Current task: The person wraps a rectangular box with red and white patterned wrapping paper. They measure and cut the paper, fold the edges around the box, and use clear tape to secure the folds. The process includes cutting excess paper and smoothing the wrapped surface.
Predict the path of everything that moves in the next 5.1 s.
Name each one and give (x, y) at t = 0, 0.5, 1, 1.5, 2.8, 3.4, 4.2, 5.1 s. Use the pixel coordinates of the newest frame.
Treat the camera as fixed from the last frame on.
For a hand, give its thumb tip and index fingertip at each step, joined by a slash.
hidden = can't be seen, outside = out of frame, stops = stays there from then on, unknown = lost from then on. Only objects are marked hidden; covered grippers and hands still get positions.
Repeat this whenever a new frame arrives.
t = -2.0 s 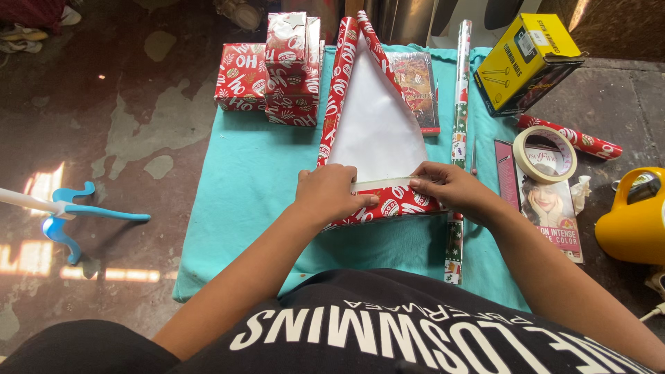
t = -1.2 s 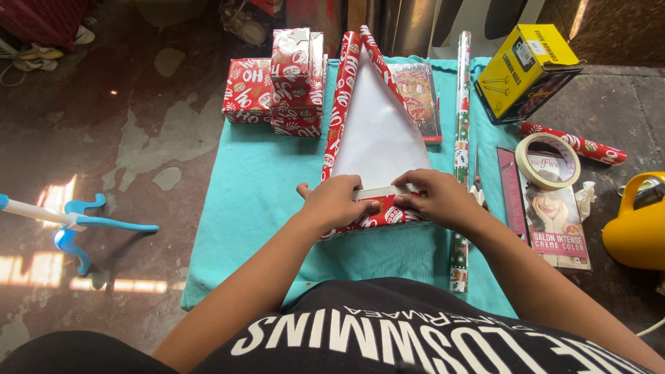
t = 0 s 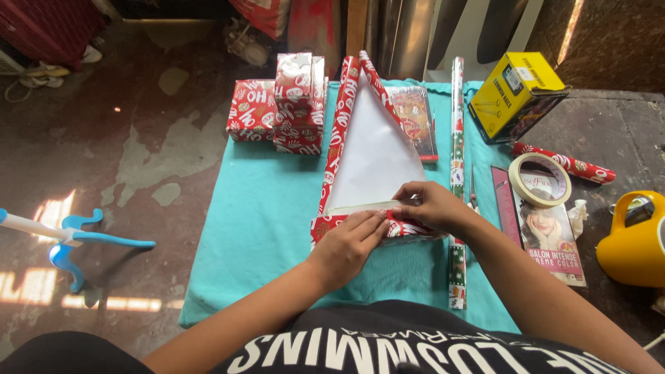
pale green rectangular box: (374, 210) (377, 204) (372, 208) (376, 206) (367, 215) (363, 220) (366, 214) (367, 214)
left hand: (370, 242)/(385, 220) (368, 236)/(385, 213) (369, 231)/(383, 223) (369, 229)/(384, 215) (368, 200)/(376, 198) (363, 208)/(391, 189) stops
right hand: (393, 211)/(395, 204) (390, 240)/(385, 202) (397, 240)/(380, 198) (389, 235)/(386, 198) (395, 247)/(376, 200) (393, 248)/(375, 214) (375, 244)/(387, 215) (368, 229)/(389, 219)

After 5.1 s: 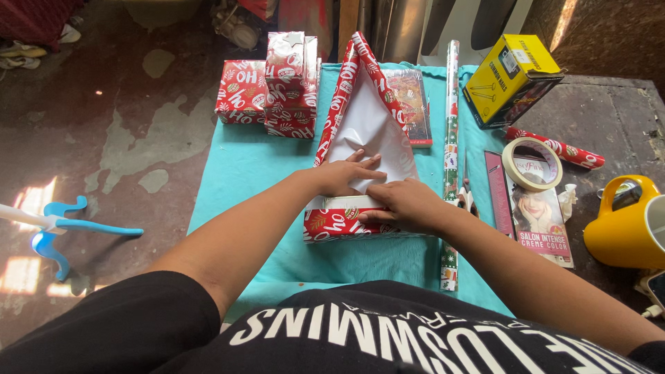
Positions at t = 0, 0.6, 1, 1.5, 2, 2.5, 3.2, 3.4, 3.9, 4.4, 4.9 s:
red and white patterned wrapping paper sheet: (367, 144) (369, 143) (370, 149) (363, 165) (365, 171) (362, 190) (355, 191) (356, 191) (352, 192) stops
left hand: (358, 202)/(386, 178) (358, 203)/(385, 181) (374, 195)/(371, 189) (354, 245)/(360, 226) (356, 237)/(358, 221) (356, 238)/(350, 227) (318, 206)/(316, 201) (301, 213)/(302, 193) (294, 216)/(302, 202) (294, 229)/(303, 216) (296, 231)/(302, 216)
right hand: (362, 220)/(383, 209) (360, 215)/(382, 210) (365, 213)/(367, 206) (357, 209)/(368, 215) (359, 208)/(360, 213) (396, 163)/(390, 168) (382, 276)/(359, 224) (382, 275)/(358, 225) (377, 274)/(358, 224) (375, 270)/(360, 226) (375, 261)/(358, 222)

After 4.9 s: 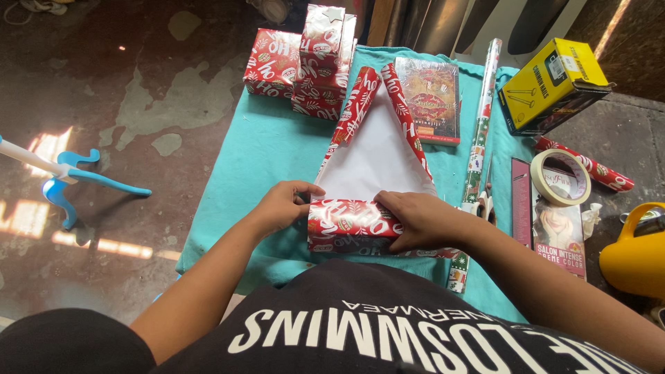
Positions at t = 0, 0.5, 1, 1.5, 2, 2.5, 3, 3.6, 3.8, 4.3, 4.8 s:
red and white patterned wrapping paper sheet: (375, 177) (373, 178) (371, 174) (371, 171) (371, 167) (378, 168) (388, 176) (393, 174) stops
left hand: (315, 210)/(321, 195) (311, 201)/(322, 185) (311, 196)/(321, 179) (303, 184)/(322, 182) (305, 178)/(319, 178) (396, 224)/(377, 197) (382, 251)/(370, 200) (362, 237)/(372, 200) (360, 234)/(373, 200) (386, 249)/(401, 202) (385, 245)/(401, 206)
right hand: (394, 250)/(381, 209) (396, 261)/(376, 211) (391, 240)/(372, 198) (377, 226)/(374, 210) (376, 229)/(359, 194) (399, 182)/(387, 171) (435, 187)/(427, 171) (437, 173)/(432, 166) stops

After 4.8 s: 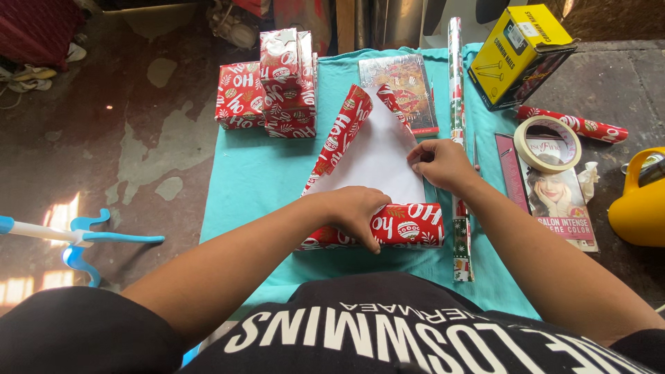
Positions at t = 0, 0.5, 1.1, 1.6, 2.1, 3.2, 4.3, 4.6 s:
red and white patterned wrapping paper sheet: (372, 179) (376, 191) (353, 194) (350, 195) (352, 194) (350, 189) (346, 183) (344, 184)
scissors: (477, 166) (477, 166) (477, 166) (475, 184) (490, 198) stops
left hand: (371, 253)/(384, 210) (356, 262)/(379, 224) (289, 234)/(336, 221) (289, 234)/(336, 221) (294, 241)/(336, 219) (305, 227)/(339, 198) (284, 199)/(300, 192) (281, 203)/(300, 194)
right hand: (415, 168)/(411, 160) (423, 180)/(414, 171) (409, 201)/(402, 175) (471, 200)/(479, 183) (493, 214)/(495, 201) (318, 237)/(346, 166) (313, 218)/(327, 178) (307, 217)/(322, 181)

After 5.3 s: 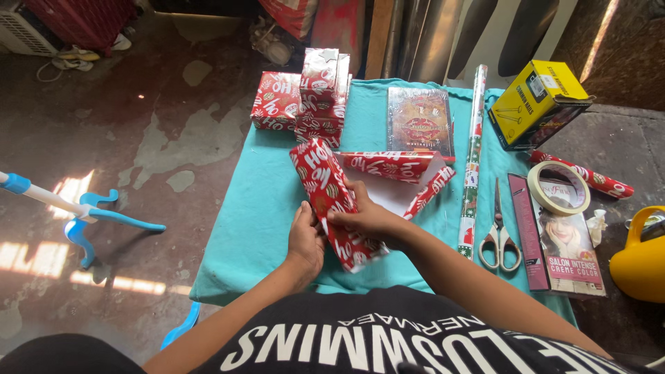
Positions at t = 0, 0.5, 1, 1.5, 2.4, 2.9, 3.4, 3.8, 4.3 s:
red and white patterned wrapping paper sheet: (366, 193) (369, 196) (356, 209) (342, 214) (332, 226) (319, 228) (327, 231) (317, 222) (319, 213)
pale green rectangular box: hidden hidden hidden hidden (279, 225) (279, 225) (306, 212) (435, 126) (447, 114)
left hand: (302, 202)/(321, 199) (322, 188)/(321, 191) (302, 193)/(304, 198) (279, 208)/(276, 213) (279, 234)/(256, 204) (244, 252)/(219, 221) (282, 275)/(266, 220) (300, 254)/(288, 208) (317, 227)/(323, 165)
right hand: (328, 217)/(344, 185) (328, 223)/(348, 179) (305, 259)/(314, 206) (324, 235)/(311, 216) (375, 231)/(377, 189) (314, 224)/(320, 199) (310, 226)/(322, 172) (444, 139)/(456, 105) (474, 147)/(485, 119)

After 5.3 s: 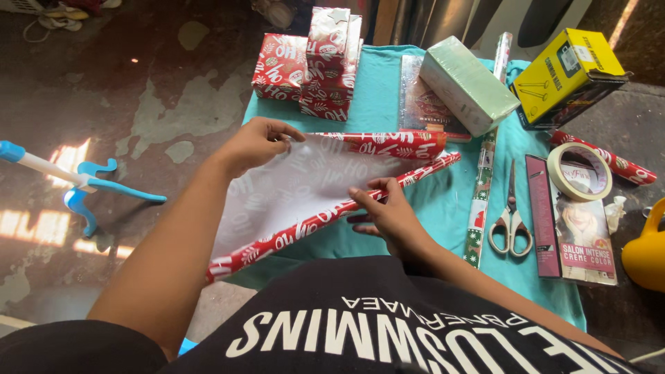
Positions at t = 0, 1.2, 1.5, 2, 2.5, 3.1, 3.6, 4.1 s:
red and white patterned wrapping paper sheet: (306, 192) (302, 128) (305, 133) (323, 138) (330, 135) (320, 148) (314, 116) (285, 121)
left hand: (288, 149)/(305, 141) (236, 64)/(234, 33) (233, 65)/(224, 42) (254, 92)/(222, 38) (260, 94)/(261, 74) (249, 94)/(240, 50) (240, 84)/(234, 57) (201, 70)/(188, 37)
right hand: (353, 191)/(368, 183) (352, 113)/(359, 93) (378, 94)/(398, 52) (397, 92)/(386, 86) (407, 94)/(396, 81) (407, 109)/(399, 83) (411, 89)/(402, 77) (391, 99)/(388, 81)

